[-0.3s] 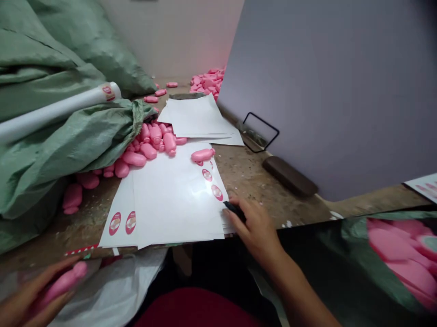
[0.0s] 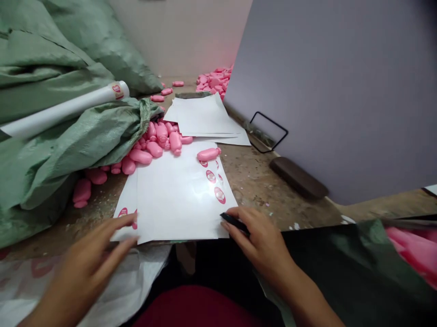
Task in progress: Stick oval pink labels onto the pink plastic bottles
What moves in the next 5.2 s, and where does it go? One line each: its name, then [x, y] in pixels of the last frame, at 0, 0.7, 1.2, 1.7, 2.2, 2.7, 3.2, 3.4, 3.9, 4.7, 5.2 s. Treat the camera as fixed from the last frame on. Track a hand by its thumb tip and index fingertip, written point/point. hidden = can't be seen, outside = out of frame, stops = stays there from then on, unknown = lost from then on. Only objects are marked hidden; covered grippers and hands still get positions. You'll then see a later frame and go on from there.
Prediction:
pink plastic bottle: [128, 165] [128, 165] [128, 165] [128, 165] [128, 165] [128, 165] [125, 163] [123, 166] [176, 217] [183, 223] [183, 222]
oval pink label: [220, 194] [220, 194] [220, 194] [220, 194] [206, 203] [222, 210] [199, 219] [203, 217] [189, 227] [183, 229] [182, 228]
white label backing sheet: [178, 194] [158, 187] [158, 191] stops
small black blade tool: [234, 222] [219, 200] [218, 198] [220, 198] [218, 199] hidden hidden hidden hidden hidden hidden
left hand: [150, 236]/[155, 214] [197, 225]/[202, 205] [203, 225]/[207, 205] [203, 224]/[205, 202] [204, 224]/[203, 189] [160, 189]/[164, 175] [133, 163]/[136, 164] [130, 172]/[127, 160] [182, 215]/[179, 197] [163, 199]/[186, 201] [167, 202]/[185, 201]
right hand: [229, 218]/[225, 214] [215, 199]/[213, 199] [215, 195]/[213, 199] [215, 196]/[213, 197] [209, 196]/[218, 201] [226, 196]/[229, 207] [208, 205]/[222, 216] [207, 203]/[220, 214] [194, 213]/[205, 222] [190, 216]/[192, 225] [189, 216]/[192, 225]

